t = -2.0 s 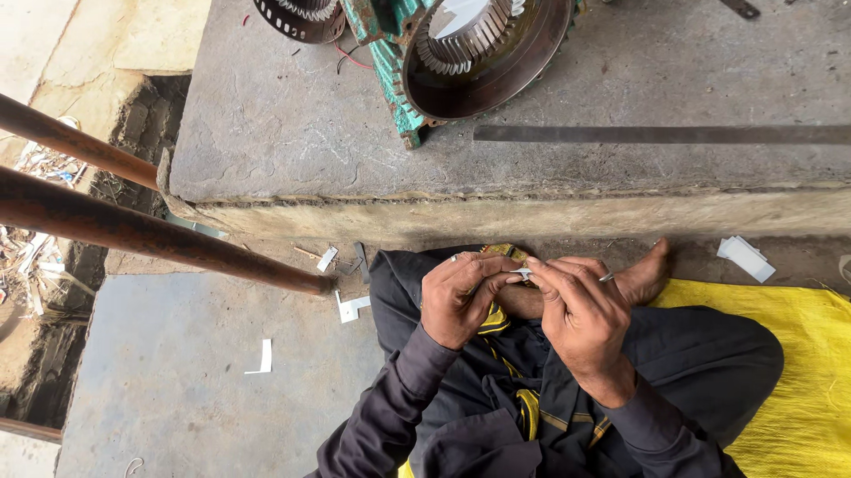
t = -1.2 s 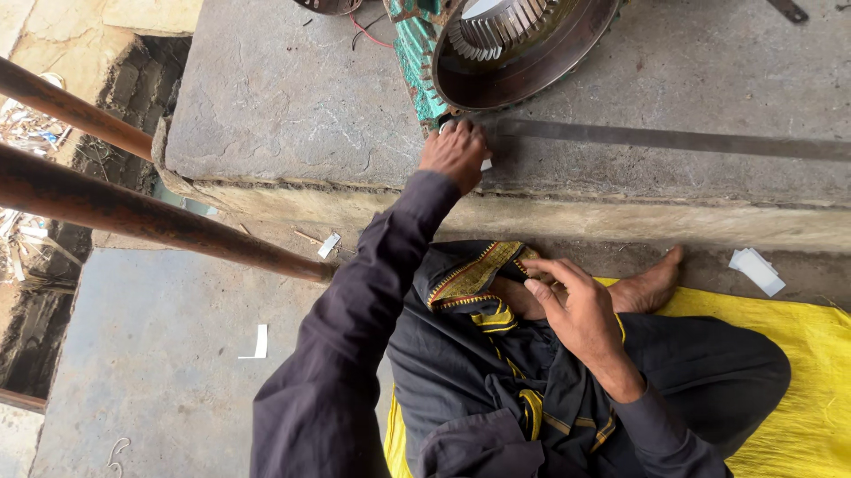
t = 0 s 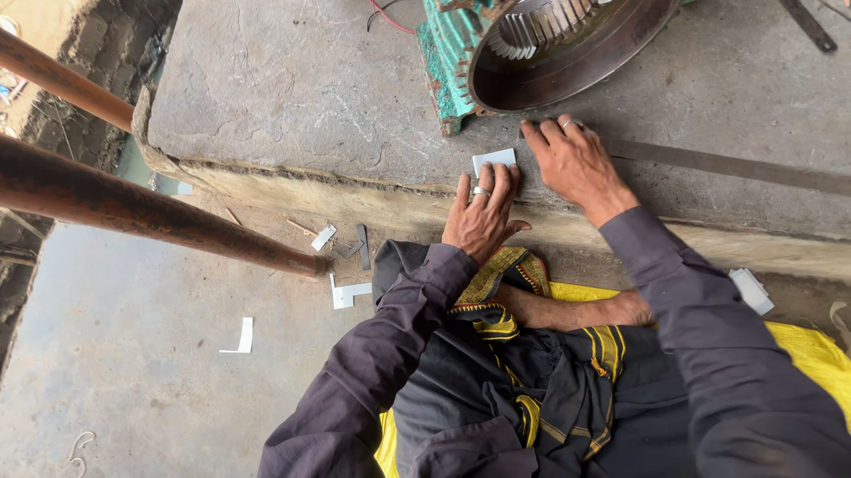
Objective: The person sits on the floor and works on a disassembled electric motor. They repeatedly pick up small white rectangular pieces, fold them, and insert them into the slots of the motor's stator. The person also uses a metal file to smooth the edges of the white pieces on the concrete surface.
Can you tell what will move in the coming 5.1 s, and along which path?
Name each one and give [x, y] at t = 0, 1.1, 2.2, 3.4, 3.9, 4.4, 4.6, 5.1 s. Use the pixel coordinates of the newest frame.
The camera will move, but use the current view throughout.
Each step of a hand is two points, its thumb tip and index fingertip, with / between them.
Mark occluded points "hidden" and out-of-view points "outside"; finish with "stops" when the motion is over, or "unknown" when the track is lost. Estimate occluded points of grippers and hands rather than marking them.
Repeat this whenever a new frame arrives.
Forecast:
small white insulation paper piece: [495, 163] [497, 165] [494, 161] [493, 163] [491, 165] [489, 177] [488, 181] [491, 175]
long steel ruler: [718, 163] [718, 163] [727, 155] [739, 161] [733, 166] [739, 160] [738, 168] [727, 165]
left hand: [529, 228]/[512, 165] [535, 227]/[517, 167] [532, 219]/[505, 163] [531, 227]/[504, 170] [531, 226]/[505, 169] [532, 235]/[512, 180] stops
right hand: [538, 146]/[530, 122] [512, 154]/[512, 142] [516, 152]/[516, 147] [520, 160]/[521, 158] [517, 157]/[517, 153] [515, 170]/[520, 162] [514, 178]/[518, 166] [511, 153]/[514, 152]

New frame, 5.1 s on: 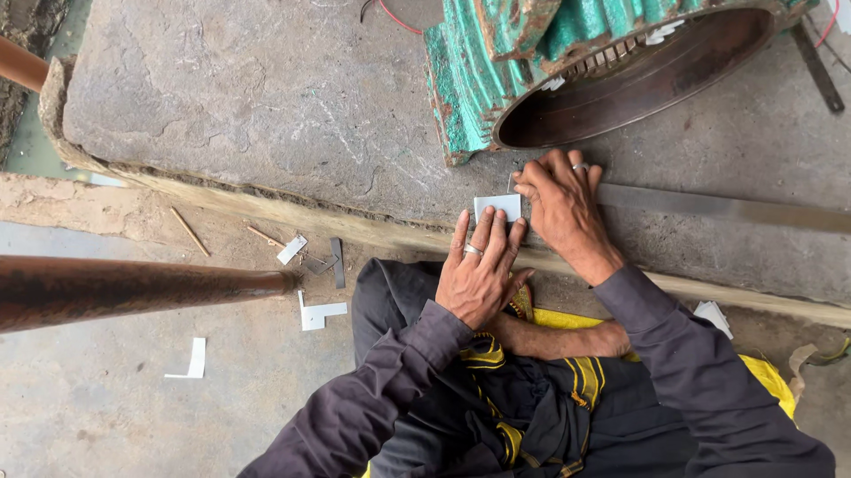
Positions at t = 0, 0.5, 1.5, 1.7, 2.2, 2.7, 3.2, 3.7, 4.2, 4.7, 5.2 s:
small white insulation paper piece: [497, 208] [500, 239] [605, 398] [605, 406] [594, 429] [548, 284] [522, 202] [513, 196] stops
long steel ruler: [725, 207] [737, 210] [718, 194] [718, 194] [718, 194] [718, 194] [718, 194] [718, 194] [740, 181] [724, 205] [743, 208]
left hand: [529, 272]/[519, 218] [505, 265]/[518, 243] [596, 410]/[604, 405] [593, 415]/[602, 407] [592, 446]/[596, 433] outside [525, 194]/[509, 168] [542, 249]/[535, 200] [534, 241]/[529, 198] stops
right hand: [519, 186]/[522, 184] [571, 197]/[569, 192] [617, 396]/[628, 386] [619, 402]/[627, 395] [595, 421]/[601, 420] outside [573, 321]/[570, 301] [564, 188]/[568, 166] [555, 170]/[542, 147] [532, 187]/[522, 170] [536, 179]/[528, 162]

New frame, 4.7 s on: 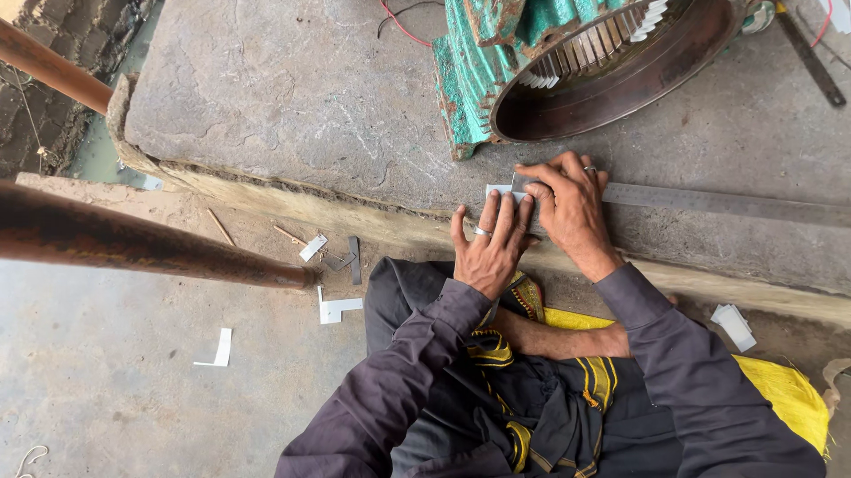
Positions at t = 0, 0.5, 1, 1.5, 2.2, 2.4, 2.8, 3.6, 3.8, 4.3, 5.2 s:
small white insulation paper piece: [505, 194] [507, 195] [514, 192] [506, 189] [508, 189] [506, 190] [508, 189] [513, 197] [512, 199] [507, 206] [504, 215]
long steel ruler: [718, 203] [738, 206] [743, 218] [724, 197] [747, 196] [753, 200] [754, 207] [767, 208] [770, 225] [754, 232] [757, 236]
left hand: [532, 236]/[526, 197] [535, 236]/[526, 196] [539, 248]/[522, 195] [532, 240]/[516, 192] [535, 243]/[518, 194] [537, 247]/[519, 197] [540, 249]/[520, 196] [539, 256]/[527, 206] [539, 260]/[526, 208] [541, 271]/[530, 216] [534, 276]/[525, 223]
right hand: [529, 184]/[518, 169] [532, 178]/[524, 162] [536, 183]/[532, 170] [532, 186]/[526, 179] [536, 192]/[529, 185] [538, 192]/[530, 185] [538, 188]/[532, 181] [539, 185]/[532, 179] [540, 197]/[534, 191] [534, 207]/[532, 197] [532, 220]/[537, 212]

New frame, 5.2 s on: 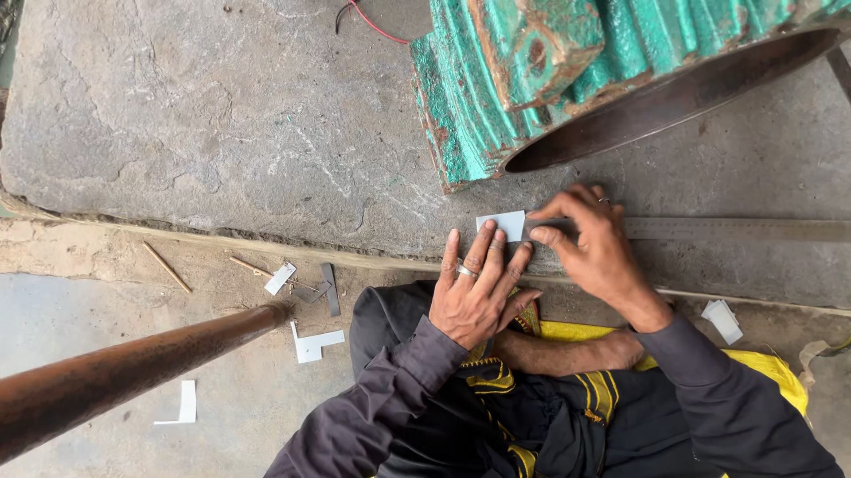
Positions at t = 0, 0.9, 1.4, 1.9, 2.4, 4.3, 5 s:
small white insulation paper piece: [501, 227] [504, 226] [502, 228] [488, 214] [482, 208] [570, 435] [672, 456]
long steel ruler: [745, 230] [734, 231] [728, 233] [734, 253] [727, 237] [772, 249] [772, 249]
left hand: [535, 293]/[528, 240] [535, 288]/[529, 236] [535, 284]/[527, 236] [518, 280]/[506, 226] [518, 269]/[503, 221] [609, 430]/[610, 416] [643, 458]/[646, 428]
right hand: [532, 232]/[537, 223] [534, 229]/[537, 221] [531, 213]/[532, 206] [531, 206]/[539, 197] [520, 186]/[521, 179] unknown

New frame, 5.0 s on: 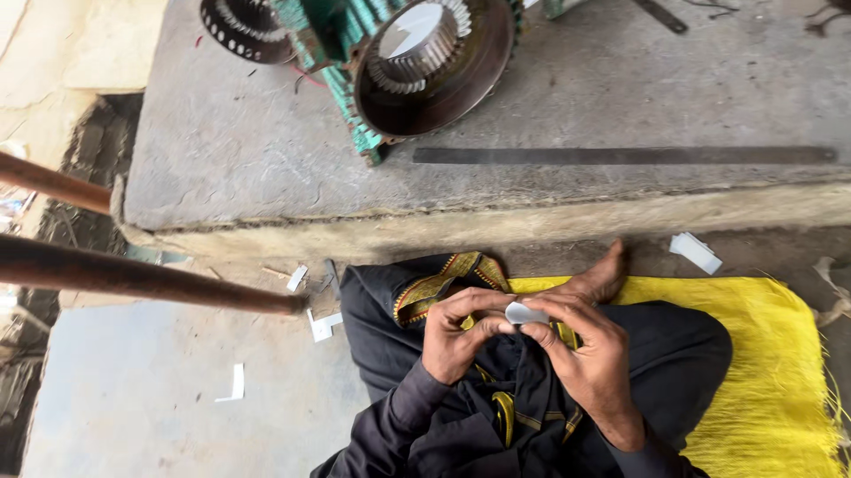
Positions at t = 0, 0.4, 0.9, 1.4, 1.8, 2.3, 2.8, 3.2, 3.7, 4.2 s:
small white insulation paper piece: [525, 313] [517, 303] [506, 300] [500, 301] [484, 304] [480, 96] [477, 62] [478, 58] [480, 56] [487, 61]
left hand: [510, 324]/[511, 301] [502, 308]/[504, 297] [500, 304]/[499, 296] [491, 304]/[489, 297] [479, 306]/[476, 298] [324, 138]/[326, 135] [324, 143]/[323, 142] stops
right hand: [525, 324]/[530, 300] [516, 309]/[520, 296] [512, 305]/[517, 292] [509, 308]/[510, 293] [493, 306]/[496, 293] [483, 94]/[484, 86] [478, 61]/[477, 56] [477, 57]/[477, 54] [478, 52]/[477, 48] [482, 49]/[482, 48]

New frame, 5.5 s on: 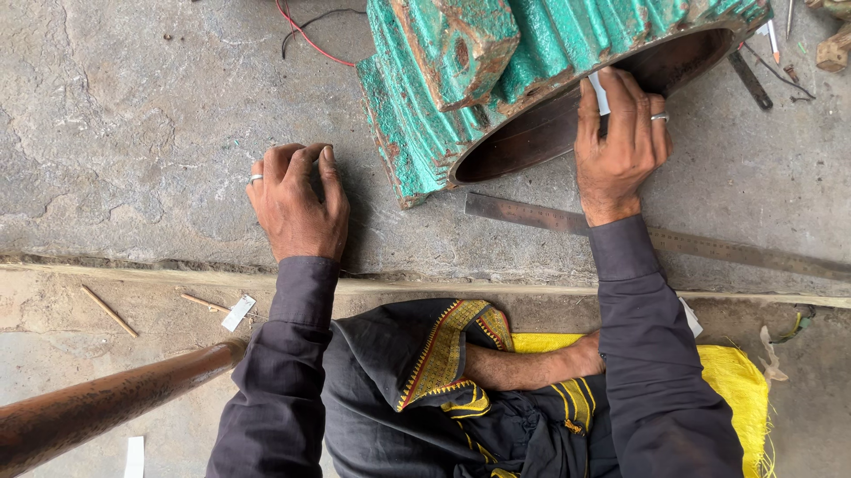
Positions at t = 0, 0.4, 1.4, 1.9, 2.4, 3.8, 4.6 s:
right hand: [586, 79]/[606, 72] [588, 77]/[612, 82] [607, 99]/[610, 92] [632, 118]/[730, 88] [604, 96]/[690, 43] [606, 90]/[670, 57] [601, 89]/[684, 46]

